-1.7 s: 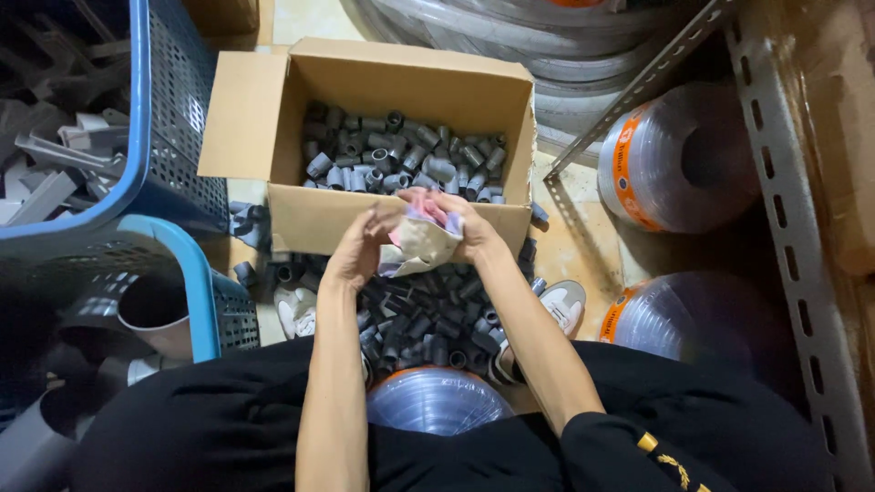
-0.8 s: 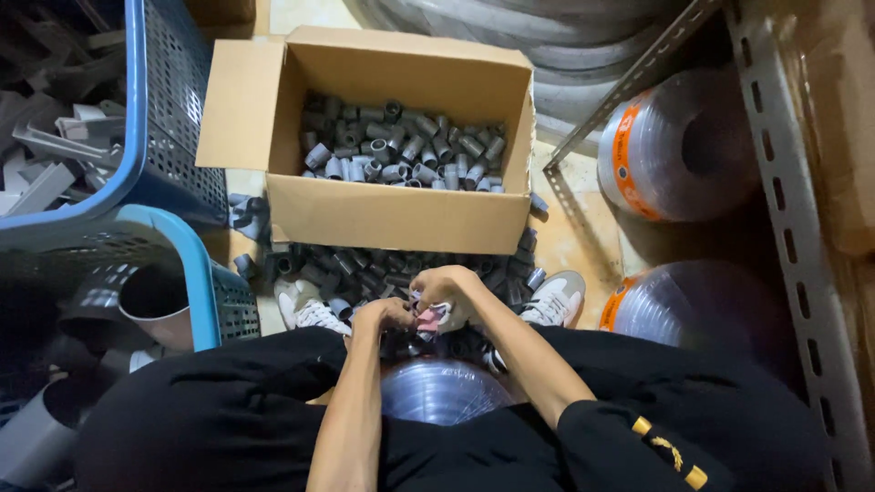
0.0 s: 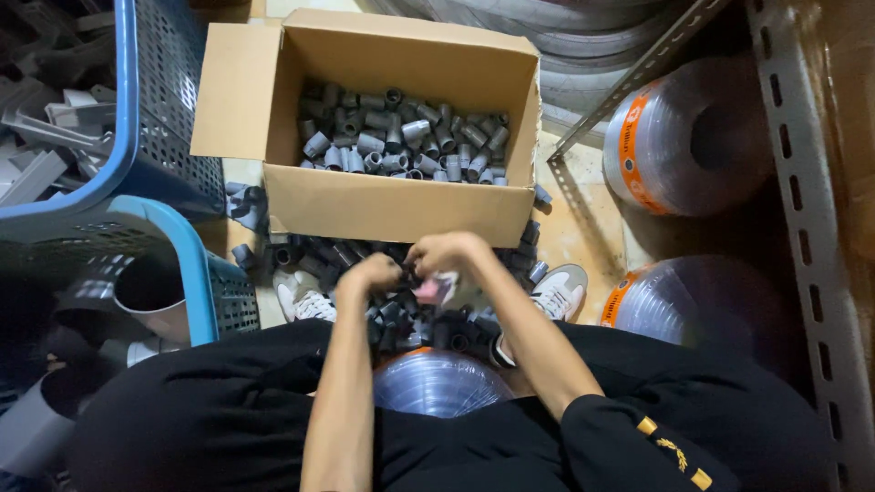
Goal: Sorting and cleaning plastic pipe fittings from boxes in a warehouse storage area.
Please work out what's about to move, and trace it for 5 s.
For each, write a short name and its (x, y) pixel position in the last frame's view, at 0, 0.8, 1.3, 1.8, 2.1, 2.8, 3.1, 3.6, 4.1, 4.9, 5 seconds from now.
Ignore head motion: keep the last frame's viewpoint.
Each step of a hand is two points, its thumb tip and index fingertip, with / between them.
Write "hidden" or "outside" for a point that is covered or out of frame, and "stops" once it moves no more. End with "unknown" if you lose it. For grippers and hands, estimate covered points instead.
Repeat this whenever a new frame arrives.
pink and white cleaning cloth: (443, 288) (437, 291) (420, 230) (451, 306) (432, 326) (424, 225) (429, 280) (437, 311) (424, 221) (471, 284) (475, 284)
handful of gray pipe fittings: hidden (406, 269) (371, 145) hidden hidden hidden hidden hidden hidden hidden hidden
handful of gray pipe fittings: hidden hidden hidden hidden hidden hidden hidden (397, 289) (415, 164) hidden hidden
left hand: (398, 278)/(396, 285) (416, 287)/(403, 294) (399, 193)/(396, 175) (403, 330)/(385, 308) (400, 318)/(400, 319) (372, 175)/(384, 177) (393, 278)/(384, 278) (406, 299)/(403, 301) (361, 184)/(380, 174) (407, 311)/(399, 296) (411, 306)/(399, 301)
right hand: (420, 281)/(412, 276) (398, 256)/(414, 277) (422, 180)/(413, 189) (398, 340)/(396, 308) (412, 329)/(416, 313) (466, 157)/(429, 185) (404, 259)/(410, 257) (412, 313)/(420, 300) (436, 155)/(423, 176) (427, 286)/(421, 275) (428, 283)/(426, 281)

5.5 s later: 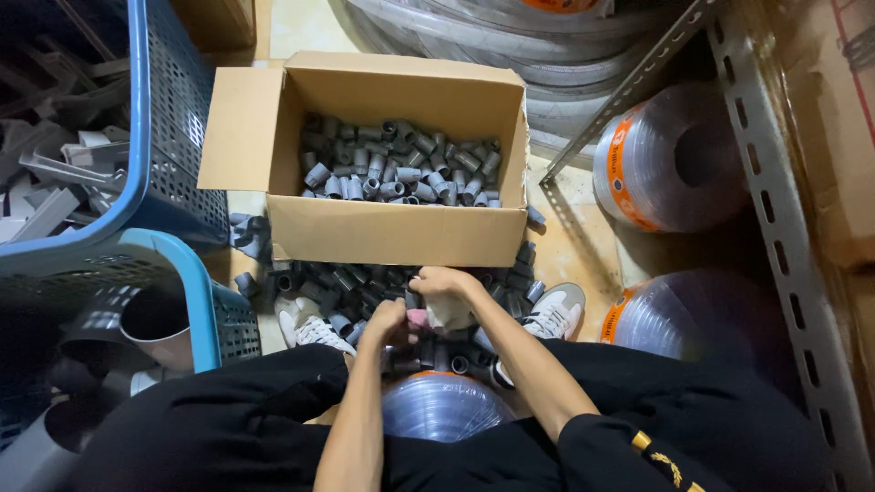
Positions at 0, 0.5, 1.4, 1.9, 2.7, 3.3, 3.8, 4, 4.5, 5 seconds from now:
pink and white cleaning cloth: (442, 313) (414, 295) (473, 301) (426, 305) (402, 251) (452, 283) (445, 319) (428, 301) (411, 241) (462, 314)
handful of gray pipe fittings: (413, 299) (396, 260) hidden hidden hidden hidden hidden hidden hidden hidden
left hand: (417, 306)/(418, 319) (385, 238)/(377, 285) (412, 328)/(409, 330) (404, 300)/(409, 318) (386, 254)/(391, 263) (408, 313)/(397, 323) (410, 314)/(407, 331) (398, 277)/(406, 306) (361, 228)/(371, 216) (379, 332)/(373, 325)
right hand: (410, 286)/(427, 294) (400, 251)/(398, 260) (426, 317)/(431, 308) (398, 284)/(402, 289) (408, 213)/(404, 203) (427, 304)/(425, 310) (428, 317)/(428, 311) (407, 292)/(409, 288) (419, 213)/(409, 192) (420, 328)/(430, 325)

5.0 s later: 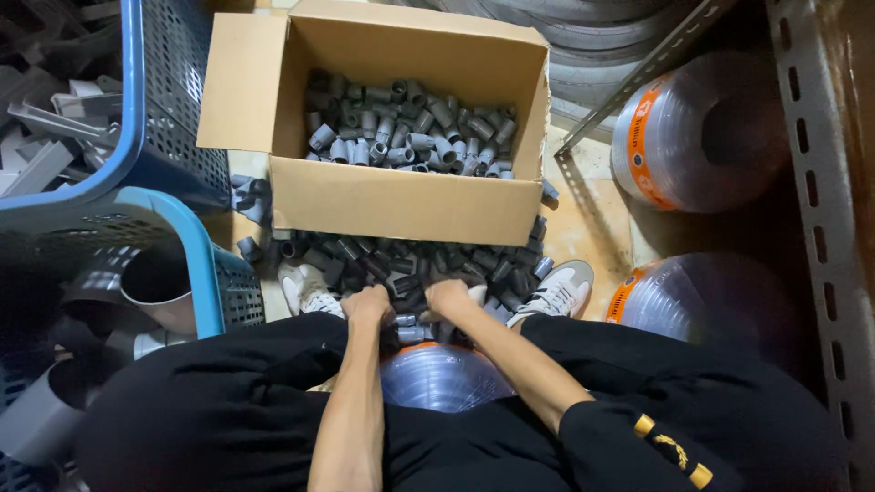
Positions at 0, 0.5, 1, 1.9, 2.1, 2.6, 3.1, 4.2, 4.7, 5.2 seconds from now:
pink and white cleaning cloth: (472, 295) (472, 291) (455, 314) (450, 256) (480, 283) (460, 319) (444, 282) (448, 267) (483, 291) (462, 296)
handful of gray pipe fittings: hidden hidden hidden hidden hidden (421, 314) (395, 273) hidden hidden hidden
left hand: (386, 310)/(380, 302) (398, 329)/(400, 326) (408, 305)/(400, 311) (361, 177)/(405, 186) (413, 276)/(413, 288) (438, 331)/(434, 318) (393, 258)/(396, 265) (396, 215)/(406, 223) (421, 323)/(414, 333) (417, 297)/(401, 293)
right hand: (428, 308)/(438, 305) (433, 301)/(435, 298) (437, 323)/(434, 313) (413, 249)/(413, 252) (428, 312)/(437, 293) (428, 321)/(428, 312) (414, 248)/(419, 266) (405, 264)/(410, 268) (426, 317)/(438, 310) (423, 273)/(439, 275)

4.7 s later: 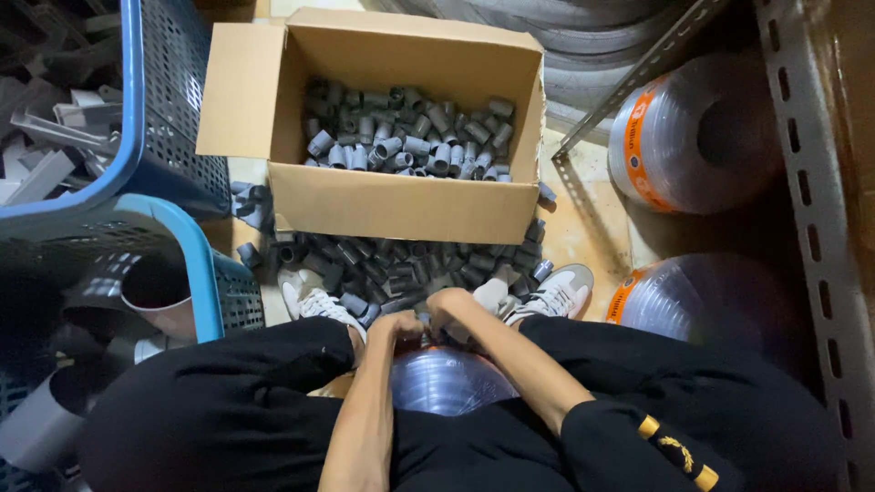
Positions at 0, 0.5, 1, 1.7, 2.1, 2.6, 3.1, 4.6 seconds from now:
pink and white cleaning cloth: (485, 298) (464, 303) (497, 297) (417, 238) (429, 234) (463, 300) (477, 306) (466, 299)
handful of gray pipe fittings: hidden hidden (442, 334) (401, 211) (415, 194) hidden hidden hidden
left hand: (424, 332)/(417, 341) (419, 305)/(403, 301) (442, 349)/(443, 340) (372, 203)/(382, 200) (408, 205)/(418, 220) (409, 265)/(406, 276) (421, 335)/(416, 323) (410, 285)/(399, 288)
right hand: (429, 326)/(441, 318) (425, 281)/(441, 283) (469, 313)/(472, 315) (403, 198)/(403, 188) (421, 174)/(434, 172) (424, 277)/(432, 282) (426, 333)/(428, 310) (427, 280)/(423, 275)

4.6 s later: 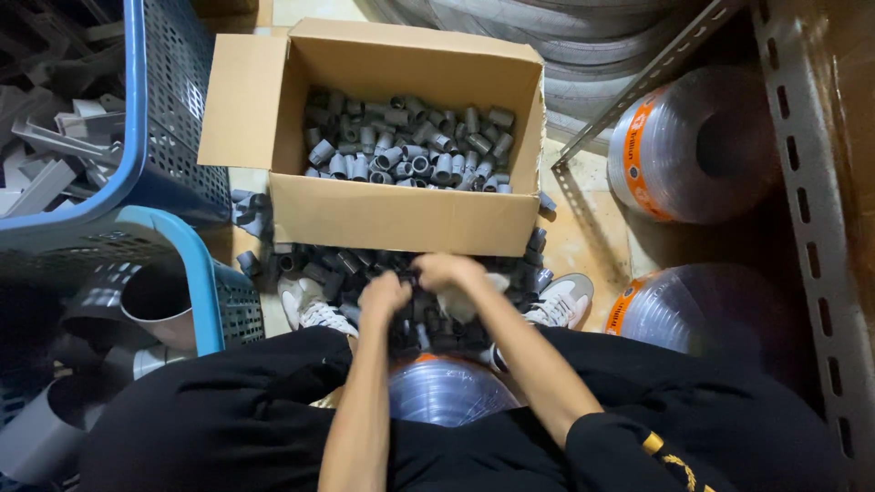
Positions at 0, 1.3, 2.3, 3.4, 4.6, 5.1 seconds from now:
pink and white cleaning cloth: (462, 301) (440, 310) (478, 312) (460, 284) (467, 309) (444, 277)
handful of gray pipe fittings: hidden hidden (416, 339) (427, 247) hidden hidden
left hand: (406, 287)/(395, 290) (393, 280)/(393, 292) (420, 353)/(413, 324) (418, 257)/(415, 273) (402, 349)/(404, 341) (389, 222)/(394, 228)
right hand: (423, 282)/(419, 277) (395, 319)/(415, 317) (426, 355)/(421, 331) (418, 274)/(429, 269) (418, 347)/(427, 317) (424, 243)/(415, 251)

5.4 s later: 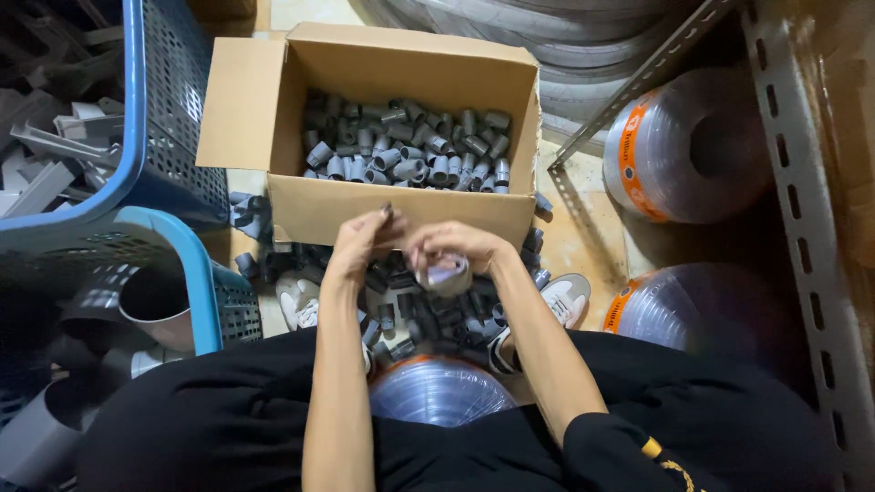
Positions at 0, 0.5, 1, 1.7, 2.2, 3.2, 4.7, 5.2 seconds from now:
pink and white cleaning cloth: (446, 273) (489, 297) (454, 319) (437, 271) (455, 304) (446, 302) (438, 283) (458, 283)
handful of gray pipe fittings: hidden hidden (414, 308) (395, 234) hidden hidden hidden hidden
left hand: (388, 211)/(396, 214) (396, 328)/(388, 303) (417, 316)/(412, 322) (380, 214)/(378, 228) (401, 326)/(390, 319) (404, 291)/(412, 300) (391, 263)/(397, 286) (389, 334)/(384, 326)
right hand: (424, 247)/(407, 245) (445, 312)/(449, 313) (426, 333)/(435, 325) (399, 222)/(402, 214) (405, 324)/(425, 310) (406, 303)/(416, 302) (404, 240)/(407, 272) (396, 337)/(418, 317)

